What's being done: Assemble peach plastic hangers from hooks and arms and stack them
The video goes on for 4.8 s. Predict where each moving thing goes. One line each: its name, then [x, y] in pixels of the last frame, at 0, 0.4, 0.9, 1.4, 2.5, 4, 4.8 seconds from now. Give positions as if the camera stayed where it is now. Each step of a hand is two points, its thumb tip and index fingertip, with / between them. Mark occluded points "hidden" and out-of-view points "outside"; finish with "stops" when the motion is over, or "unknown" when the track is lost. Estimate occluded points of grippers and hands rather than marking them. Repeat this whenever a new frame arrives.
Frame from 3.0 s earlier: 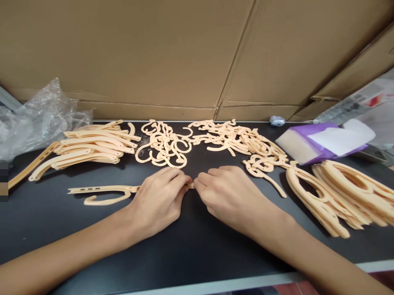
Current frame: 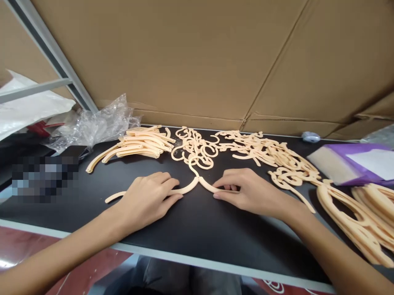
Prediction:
peach folding hanger: [199, 179] [198, 180] [199, 180] [200, 180] [187, 192] [168, 192] [169, 190]
peach hanger arm: [120, 151] [120, 151] [120, 151] [115, 175] [121, 168] stops
peach hanger arm: [102, 156] [106, 155] [99, 160] [112, 153] stops
left hand: [178, 194]/[176, 188] [116, 162]/[113, 156] [102, 165]/[101, 163] [116, 174]/[122, 176] [231, 199]/[230, 203] [207, 193]/[209, 202] [216, 194]/[213, 200]
right hand: [215, 194]/[212, 194] [215, 193]/[213, 193] [217, 194]/[213, 193] [218, 192]/[214, 191] [247, 157]/[236, 162] [260, 164]/[255, 155] [258, 160]/[260, 160]

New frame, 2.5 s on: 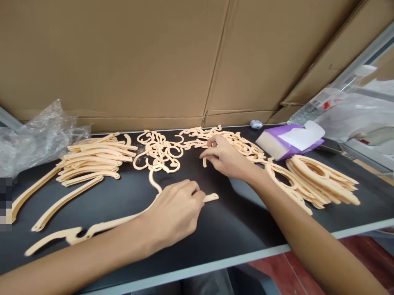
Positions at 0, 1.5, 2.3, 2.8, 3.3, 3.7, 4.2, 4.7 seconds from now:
peach folding hanger: [154, 205] [129, 213] [131, 210] [130, 202] [133, 200] [134, 199] [135, 198] [137, 197]
small peach hanger end piece: hidden hidden [218, 149] [195, 152] [197, 155] [205, 178] [203, 187] [204, 188]
left hand: [198, 199]/[199, 202] [175, 200]/[177, 209] [183, 199]/[182, 205] [182, 194]/[179, 198] [183, 192]/[180, 197] [183, 191]/[180, 196] [180, 191]/[181, 195] [180, 193]/[182, 195]
right hand: [208, 154]/[201, 160] [221, 157]/[216, 149] [218, 154]/[219, 154] [197, 161]/[195, 150] [199, 157]/[197, 161] [203, 177]/[199, 183] [201, 187]/[202, 192] [202, 190]/[205, 194]

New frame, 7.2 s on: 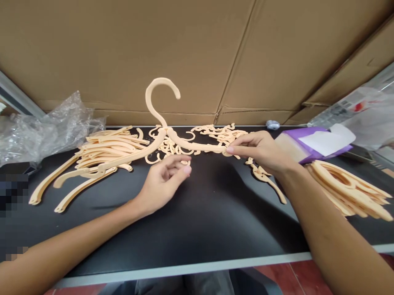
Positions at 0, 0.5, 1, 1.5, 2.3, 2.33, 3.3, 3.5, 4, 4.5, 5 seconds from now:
peach folding hanger: [166, 133] [144, 130] [175, 141] [186, 136] [185, 142] [186, 141] [164, 189] [162, 232] [166, 222] [177, 207] [189, 193]
small peach hanger end piece: [233, 151] [215, 146] hidden hidden hidden hidden hidden hidden hidden hidden hidden
left hand: [190, 167]/[191, 163] [167, 139]/[171, 147] [179, 155]/[180, 172] [182, 150]/[179, 155] [177, 160]/[173, 160] [176, 159]/[173, 158] unknown
right hand: [222, 152]/[226, 155] [214, 149]/[222, 147] [191, 170]/[186, 155] [194, 165]/[193, 168] [204, 159]/[204, 163] [205, 159]/[205, 162] [194, 201]/[194, 201] [190, 222]/[181, 206] [193, 214]/[184, 204] [189, 222]/[185, 196] [199, 208]/[197, 188]

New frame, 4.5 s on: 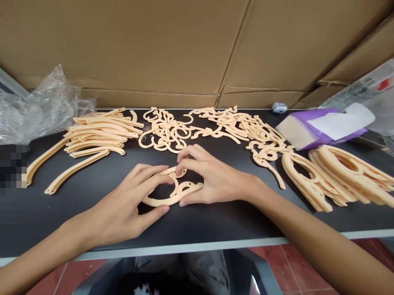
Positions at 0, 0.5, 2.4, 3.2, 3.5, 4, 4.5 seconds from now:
peach folding hanger: [167, 190] [183, 177] [305, 178] stops
peach hanger arm: [75, 168] [75, 168] hidden [134, 180] [134, 182] [151, 195] [164, 190]
left hand: [164, 205]/[175, 184] [168, 193]/[176, 173] unknown
right hand: [181, 205]/[178, 180] [192, 192]/[191, 172] [192, 159]/[189, 160] [194, 160]/[190, 160] [194, 160]/[189, 160] [174, 184]/[173, 178] [175, 192]/[177, 193]

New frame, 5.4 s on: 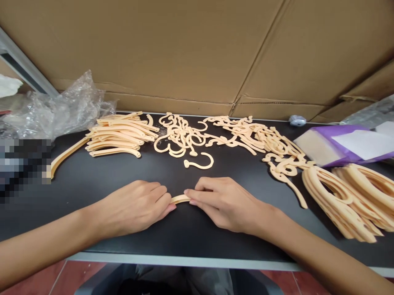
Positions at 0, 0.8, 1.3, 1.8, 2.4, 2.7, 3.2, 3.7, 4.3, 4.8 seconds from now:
peach hanger arm: [179, 199] [195, 175] [199, 165] [197, 168] [188, 179] [171, 176] [168, 179] [174, 186] [181, 199] [166, 182]
peach hanger arm: [68, 152] [65, 155] [68, 157] [73, 159] stops
peach hanger hook: [203, 164] [203, 164] [203, 164] [203, 164] [203, 164] [203, 162] [203, 162] [219, 152] [213, 162] [212, 159]
left hand: [174, 206]/[158, 210] [69, 164]/[65, 156] unknown
right hand: [193, 199]/[188, 202] [206, 177]/[198, 176] [214, 169]/[203, 163] [209, 173]/[200, 169] [203, 180]/[197, 179] [211, 165]/[203, 162] [209, 166]/[203, 167] [228, 152]/[222, 153] [217, 162]/[219, 157] [215, 162]/[209, 157]

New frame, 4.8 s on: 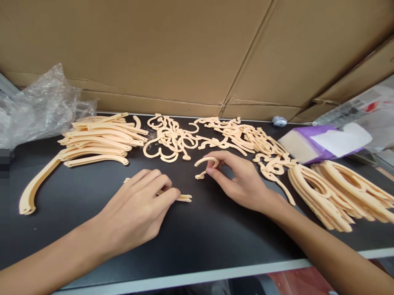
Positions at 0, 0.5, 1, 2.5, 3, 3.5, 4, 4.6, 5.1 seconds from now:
peach hanger arm: [160, 193] [156, 186] [158, 189] [158, 189] [157, 189] [157, 188] [156, 184] [166, 187] [162, 187]
peach hanger hook: [209, 166] [209, 172] [202, 191] [201, 176] [199, 176] [199, 177] [205, 178] [210, 165] [208, 168]
left hand: [167, 195]/[174, 200] [161, 197]/[175, 197] [164, 197]/[174, 198] [170, 197]/[178, 198] [168, 197]/[177, 201] [172, 196]/[175, 201] [176, 196]/[185, 192] [173, 189]/[183, 178] [156, 176]/[157, 176]
right hand: [211, 168]/[205, 163] [209, 176]/[208, 178] [201, 189]/[203, 195] [195, 184]/[200, 191] [193, 184]/[200, 191] [195, 184]/[200, 191] [195, 187]/[202, 192] [199, 173]/[205, 181] [198, 174]/[203, 183]

